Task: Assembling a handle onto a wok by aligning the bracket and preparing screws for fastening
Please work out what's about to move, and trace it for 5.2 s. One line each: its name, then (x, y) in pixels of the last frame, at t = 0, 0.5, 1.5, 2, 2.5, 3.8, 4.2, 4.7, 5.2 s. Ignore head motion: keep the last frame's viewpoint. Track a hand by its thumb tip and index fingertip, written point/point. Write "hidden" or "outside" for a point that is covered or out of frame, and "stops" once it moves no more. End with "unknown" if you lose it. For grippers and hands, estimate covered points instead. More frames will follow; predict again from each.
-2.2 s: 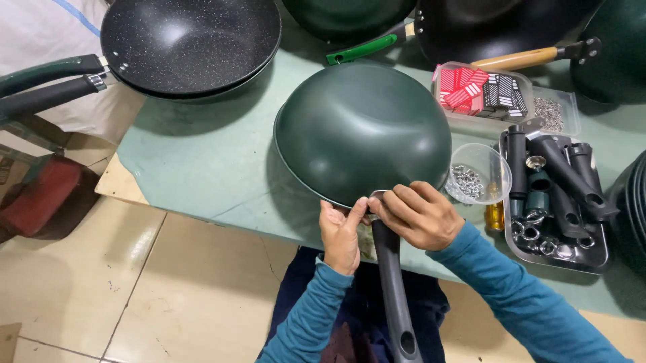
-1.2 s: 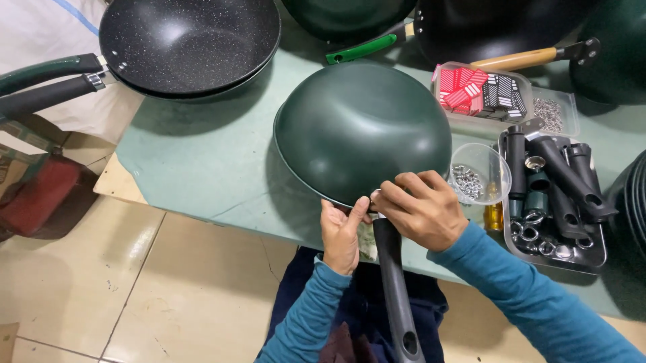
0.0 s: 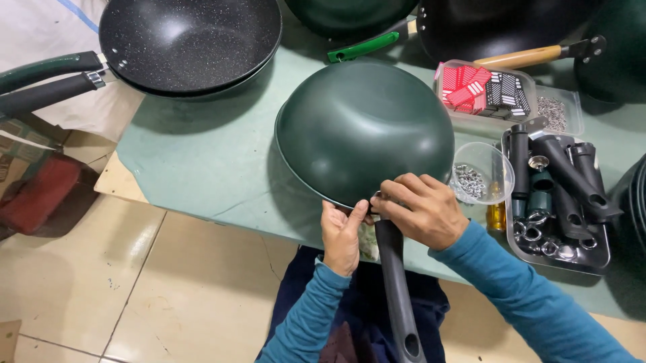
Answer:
dark green wok with black handle: (364, 136) (366, 136) (366, 140) (365, 145) (364, 151) stops
left hand: (365, 201)/(347, 184) (366, 201)/(347, 185) (364, 202)/(346, 184) (357, 207)/(340, 189) stops
right hand: (378, 200)/(377, 203) (371, 205)/(384, 201) (370, 208)/(377, 205) (361, 220)/(374, 217) (359, 218)/(364, 218) (363, 218)/(369, 218) stops

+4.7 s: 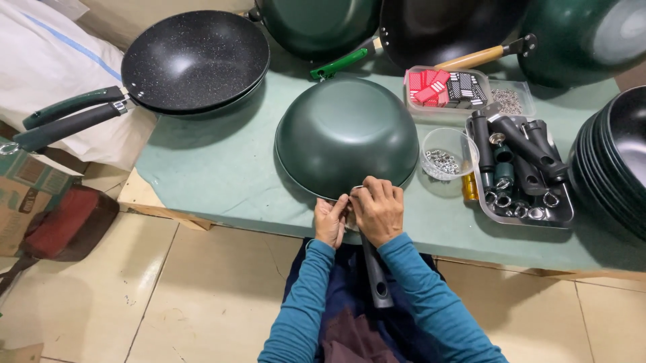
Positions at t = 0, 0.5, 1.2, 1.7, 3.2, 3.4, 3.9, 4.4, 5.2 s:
dark green wok with black handle: (346, 140) (346, 141) (346, 140) (344, 137) (338, 170) (344, 183) (366, 197) (360, 141) (344, 113)
crumpled green and white rag: (358, 214) (358, 214) (358, 214) hidden (459, 203) (457, 248) stops
left hand: (346, 195)/(334, 182) (346, 195)/(335, 182) (342, 195)/(331, 190) (338, 187)/(325, 191) (282, 214)/(268, 205) (269, 227)/(257, 210) (284, 226)/(266, 201) (267, 181)/(269, 160) (274, 138)/(267, 118)
right hand: (351, 194)/(357, 196) (350, 193)/(358, 198) (390, 205)/(390, 202) (359, 205)/(366, 190) (416, 190)/(403, 165) (433, 206)/(414, 181) (465, 221)/(423, 199) (448, 129)/(419, 116) (406, 58)/(402, 21)

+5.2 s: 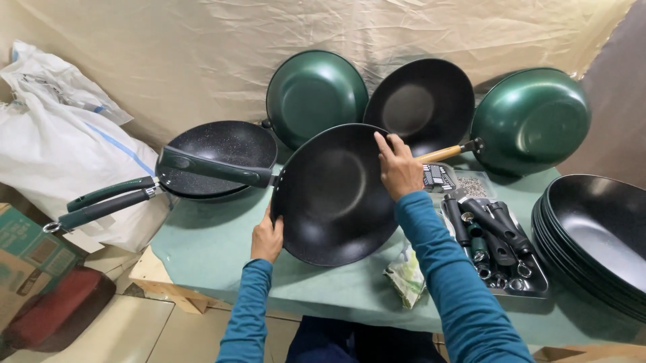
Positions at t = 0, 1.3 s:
dark green wok with black handle: (338, 195) (346, 221)
left hand: (280, 215)/(275, 200) (291, 249)/(289, 240)
right hand: (383, 155)/(377, 132) (393, 269)/(382, 253)

